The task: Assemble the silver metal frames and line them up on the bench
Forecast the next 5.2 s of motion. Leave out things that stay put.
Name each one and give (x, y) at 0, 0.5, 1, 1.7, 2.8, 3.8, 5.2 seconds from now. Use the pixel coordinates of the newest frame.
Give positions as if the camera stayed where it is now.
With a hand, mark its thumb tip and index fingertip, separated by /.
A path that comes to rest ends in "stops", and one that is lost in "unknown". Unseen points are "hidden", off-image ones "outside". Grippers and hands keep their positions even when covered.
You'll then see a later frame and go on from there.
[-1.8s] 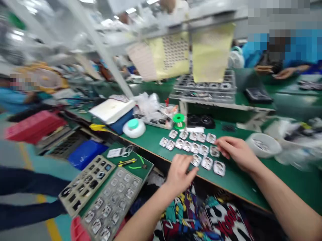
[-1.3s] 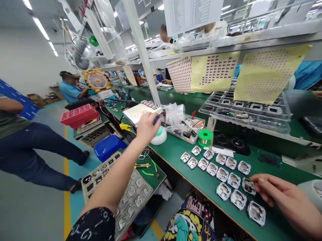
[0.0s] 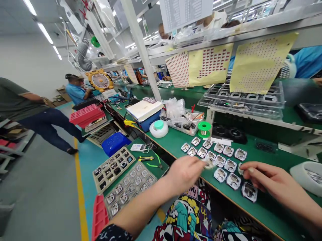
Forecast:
silver metal frame: (208, 163) (242, 180) (242, 177) (207, 168) (201, 166) (209, 169) (210, 169)
left hand: (199, 167)/(206, 163) (236, 181)/(245, 179) (249, 178)/(241, 171) (206, 170)/(206, 173) (203, 166)/(205, 166) (209, 175)/(207, 169) (156, 106)/(153, 108)
right hand: (247, 169)/(242, 170) (245, 171)/(246, 179) (246, 174)/(244, 177) (246, 169)/(247, 177) (258, 162)/(255, 168) (252, 162)/(249, 166) (251, 161)/(248, 164)

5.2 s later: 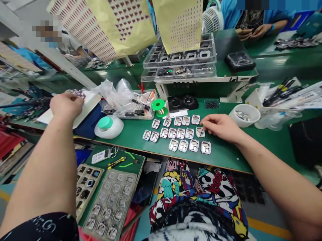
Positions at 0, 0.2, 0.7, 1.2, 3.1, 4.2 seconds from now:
silver metal frame: (80, 96) (79, 98) (197, 146) (197, 140) hidden (165, 144)
left hand: (84, 99)/(81, 103) (83, 101)/(81, 105) (193, 158)/(201, 154) (200, 142)/(195, 135) (162, 146)/(166, 146) (162, 142)/(161, 144)
right hand: (201, 123)/(201, 126) (202, 124)/(201, 127) (202, 138)/(197, 140) (202, 140)/(199, 141) (197, 136)/(195, 135) (197, 134)/(198, 132)

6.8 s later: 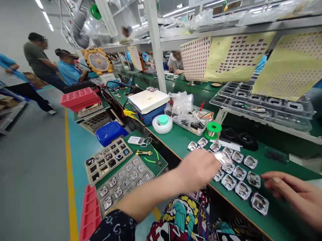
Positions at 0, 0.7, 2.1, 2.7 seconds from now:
silver metal frame: (222, 159) (245, 183) hidden hidden
left hand: (215, 164)/(215, 163) (255, 193)/(256, 183) (193, 160)/(192, 164) (190, 160)/(190, 161)
right hand: (269, 179)/(260, 177) (264, 183)/(259, 189) (262, 182)/(256, 184) (261, 182)/(257, 185)

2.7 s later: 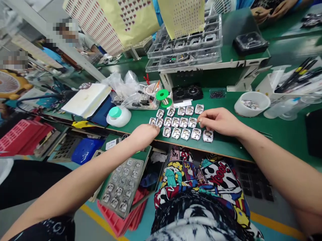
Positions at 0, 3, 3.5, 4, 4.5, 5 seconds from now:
silver metal frame: hidden (81, 86) (94, 91) (90, 92) (100, 108) (147, 129)
left hand: (152, 133)/(154, 135) (81, 87)/(83, 89) (89, 93)/(88, 90) (90, 94)/(89, 94) (97, 106)/(98, 103) (145, 130)/(149, 130)

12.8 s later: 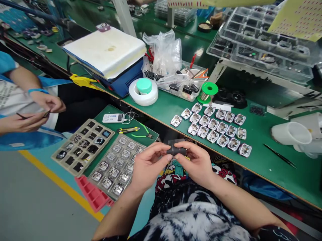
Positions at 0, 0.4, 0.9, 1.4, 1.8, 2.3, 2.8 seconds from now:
dark grey film piece: (176, 147) (176, 148) (173, 148) (170, 154) (166, 153) (162, 155) (166, 150)
small white square part: hidden hidden hidden hidden hidden (100, 130) (160, 153)
left hand: (171, 156)/(170, 149) (171, 155)/(170, 150) (171, 155)/(170, 149) (59, 112)/(64, 116) (44, 117)/(46, 117) (99, 132)/(105, 135) (157, 154)/(158, 162)
right hand: (176, 155)/(175, 146) (175, 154)/(174, 148) (175, 152)/(174, 148) (169, 160)/(170, 151) (166, 159)/(167, 152) (163, 157)/(163, 157) (166, 152)/(165, 158)

